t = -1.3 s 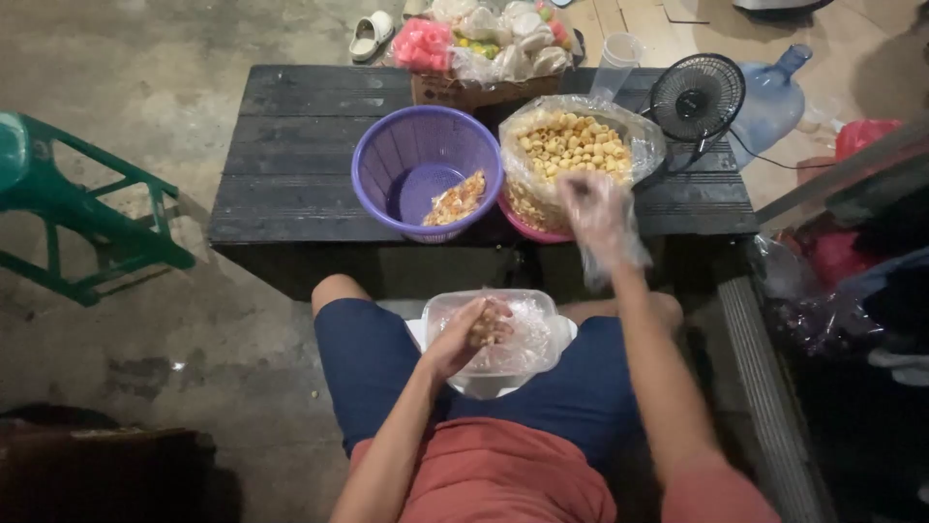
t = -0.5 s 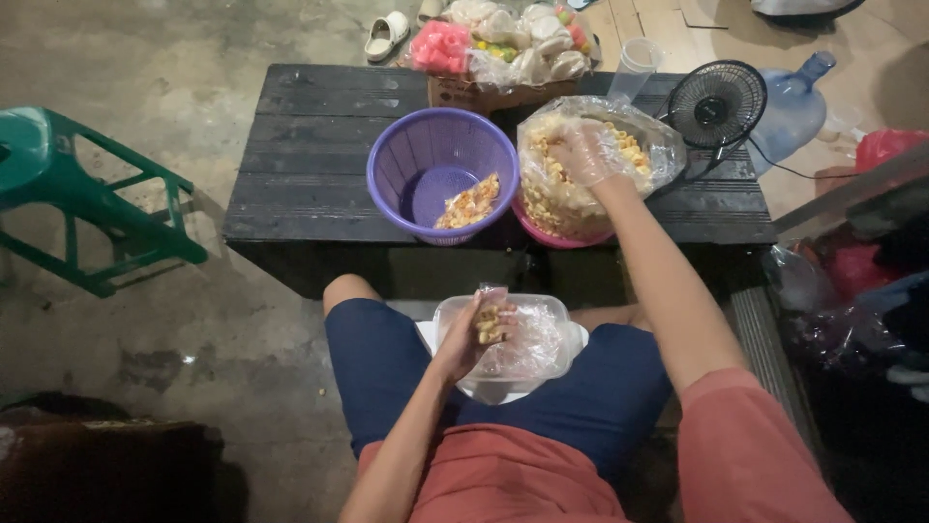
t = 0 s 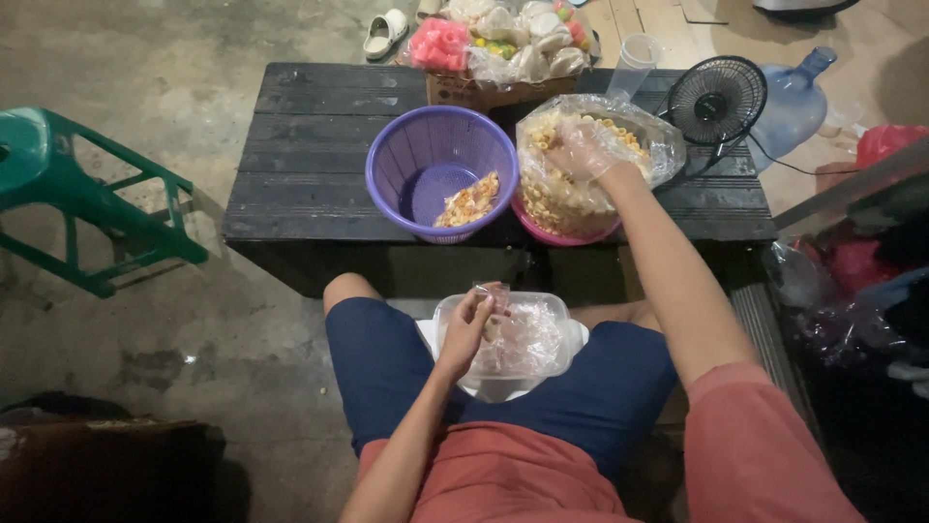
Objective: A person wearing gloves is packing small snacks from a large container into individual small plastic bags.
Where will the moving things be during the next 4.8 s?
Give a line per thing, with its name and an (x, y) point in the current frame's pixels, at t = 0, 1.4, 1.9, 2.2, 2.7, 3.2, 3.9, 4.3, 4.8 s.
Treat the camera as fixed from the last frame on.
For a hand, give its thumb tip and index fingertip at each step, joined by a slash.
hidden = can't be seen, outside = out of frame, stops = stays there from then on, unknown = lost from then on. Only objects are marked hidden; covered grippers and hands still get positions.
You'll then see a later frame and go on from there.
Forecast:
small clear plastic bag of snacks: (491, 314) (493, 314) (493, 309) (497, 316) (507, 327) (507, 323) (509, 320) (510, 318) (508, 339)
left hand: (494, 298)/(498, 282) (491, 297)/(500, 288) (500, 306)/(496, 281) (521, 327)/(511, 292) (529, 340)/(521, 302) (530, 337)/(523, 300) (518, 328)/(513, 294) (520, 325)/(514, 299) (507, 314)/(516, 324)
right hand: (553, 157)/(559, 151) (559, 177)/(563, 171) (592, 150)/(591, 145) (549, 304)/(546, 294) (531, 326)/(534, 314) (524, 322)/(525, 302) (529, 317)/(530, 310) (527, 327)/(536, 322) (523, 333)/(531, 331)

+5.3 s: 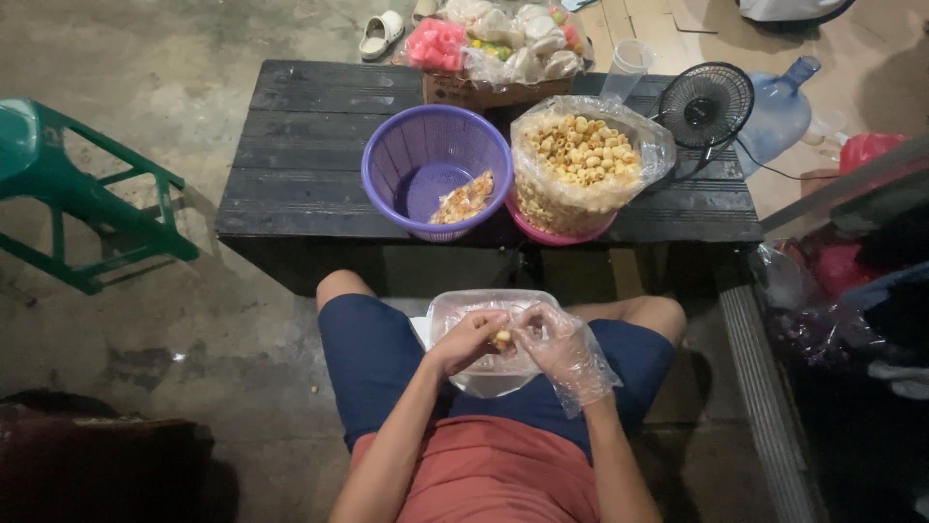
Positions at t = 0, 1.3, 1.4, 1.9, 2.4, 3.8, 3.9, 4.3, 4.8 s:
small clear plastic bag of snacks: (502, 336) (485, 325) (488, 324) (486, 317) (483, 317) (482, 306) stops
left hand: (508, 317)/(518, 321) (467, 282)/(499, 302) (476, 288)/(505, 291) (477, 284)/(501, 286) (466, 282)/(502, 284) (501, 307)/(492, 276) (500, 306)/(491, 275) (472, 286)/(488, 271) (494, 301)/(491, 276)
right hand: (514, 332)/(521, 324) (578, 147)/(583, 139) (598, 149)/(598, 150) (576, 152)/(564, 144) (561, 168)/(567, 161) (566, 158)/(582, 155) (568, 158)/(585, 156) (571, 158)/(576, 152) (553, 166)/(567, 162)

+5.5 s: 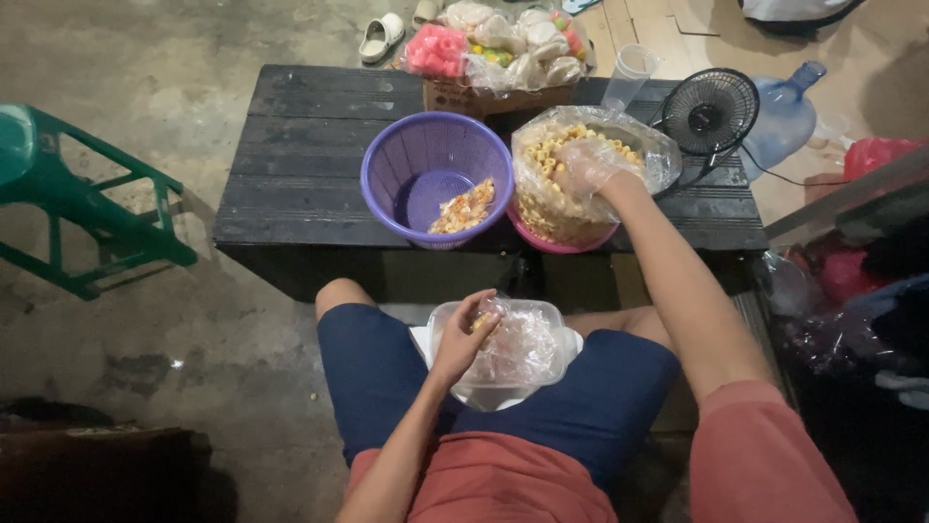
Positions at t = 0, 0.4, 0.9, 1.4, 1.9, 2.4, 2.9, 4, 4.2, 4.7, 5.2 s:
small clear plastic bag of snacks: (485, 321) (490, 321) (485, 319) (497, 329) (496, 333) (501, 334) (503, 335) (499, 341) (495, 347) (489, 323) (487, 320)
left hand: (500, 317)/(493, 288) (494, 312)/(495, 291) (498, 318)/(491, 288) (522, 340)/(509, 299) (522, 346)/(514, 304) (527, 348)/(518, 307) (527, 348)/(519, 307) (487, 307)/(507, 319) (489, 317)/(507, 333) (479, 295)/(502, 306) (481, 299)/(499, 303)
right hand: (561, 174)/(565, 167) (557, 175)/(557, 172) (571, 155)/(570, 162) (540, 315)/(532, 306) (537, 315)/(527, 294) (529, 332)/(523, 306) (539, 325)/(528, 294) (520, 336)/(528, 328) (513, 341)/(518, 329) (554, 254)/(552, 252) (586, 198)/(595, 194)

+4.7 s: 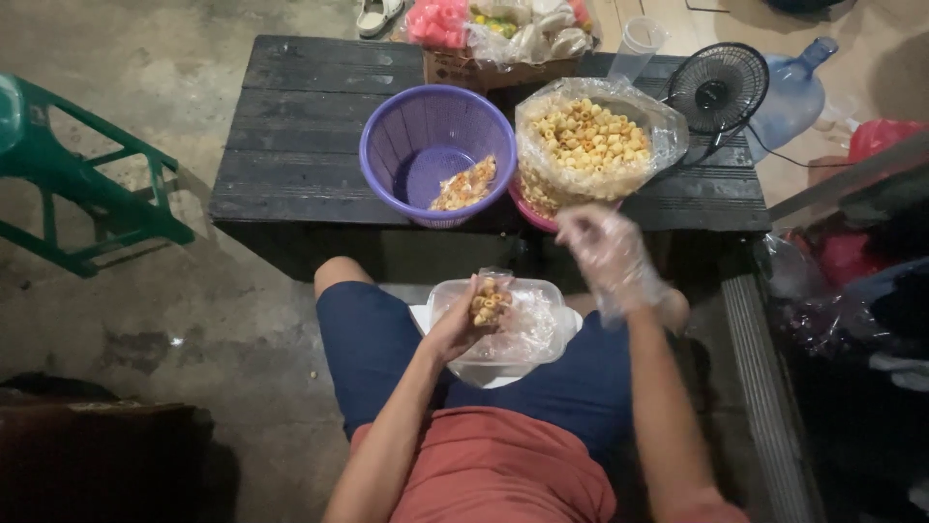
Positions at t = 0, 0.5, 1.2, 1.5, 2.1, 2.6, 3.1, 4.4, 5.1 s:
left hand: (480, 273)/(503, 284) (481, 276)/(499, 281) (484, 278)/(501, 282) (482, 276)/(496, 283) (483, 278)/(495, 276) (485, 277)/(500, 276) (485, 278)/(497, 277) (513, 310)/(503, 277) (514, 320)/(510, 283)
right hand: (556, 231)/(555, 228) (589, 175)/(598, 172) (587, 163)/(588, 146) (582, 170)/(592, 152) (581, 186)/(584, 168) (582, 182)/(594, 175) (584, 159)/(589, 146) (540, 273)/(547, 270) (522, 300)/(532, 297)

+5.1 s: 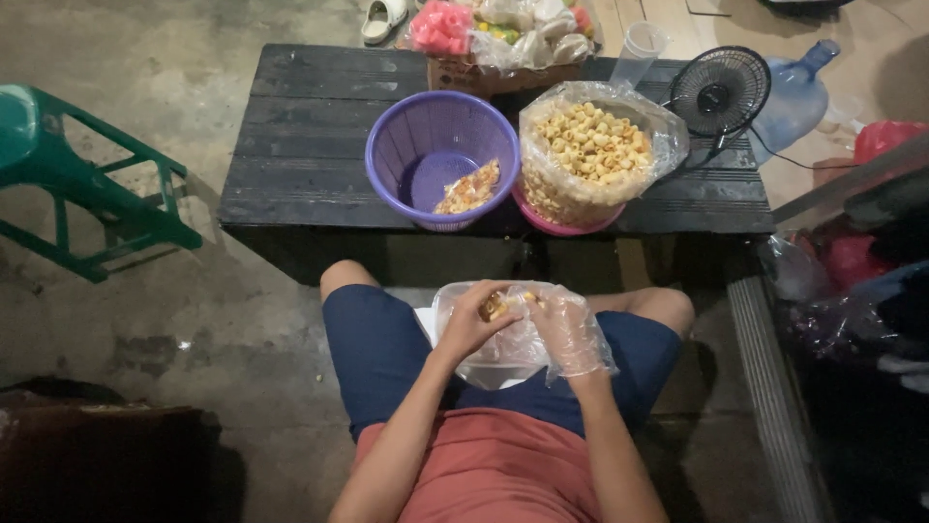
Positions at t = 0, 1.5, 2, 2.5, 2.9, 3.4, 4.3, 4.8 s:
small clear plastic bag of snacks: (496, 305) (509, 312) (506, 322) (502, 319) (495, 308) stops
left hand: (518, 321)/(514, 284) (522, 322)/(518, 297) (501, 296)/(510, 297) (496, 295)/(512, 302) (490, 286)/(503, 288) (476, 276)/(503, 270) (491, 288)/(500, 271) (502, 298)/(502, 272)
right hand: (526, 302)/(536, 298) (525, 307)/(533, 301) (527, 311)/(528, 305) (519, 299)/(514, 283) (574, 166)/(574, 153) (562, 174)/(561, 164) (553, 175)/(553, 168) (589, 147)/(594, 147)

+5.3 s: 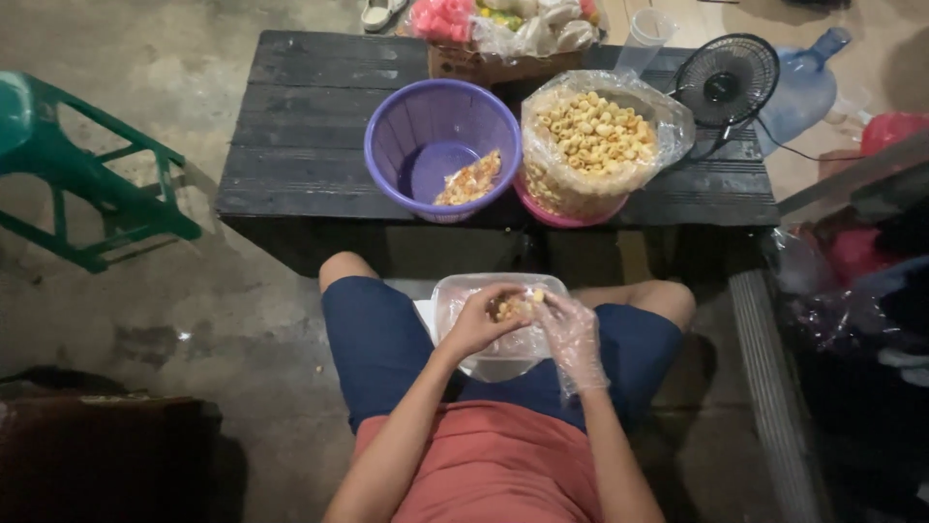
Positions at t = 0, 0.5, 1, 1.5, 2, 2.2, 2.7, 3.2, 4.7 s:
small clear plastic bag of snacks: (509, 308) (511, 307) (512, 303) (501, 325) (495, 306) stops
left hand: (529, 324)/(526, 287) (531, 322)/(525, 285) (525, 316)/(525, 288) (496, 288)/(520, 318) (489, 280)/(516, 281) stops
right hand: (531, 306)/(542, 289) (521, 314)/(524, 291) (529, 307)/(531, 303) (521, 306)/(526, 291) (606, 142)/(622, 144) (588, 136)/(612, 129) (587, 122)/(580, 116) (571, 137)/(570, 130) (603, 148)/(607, 146)

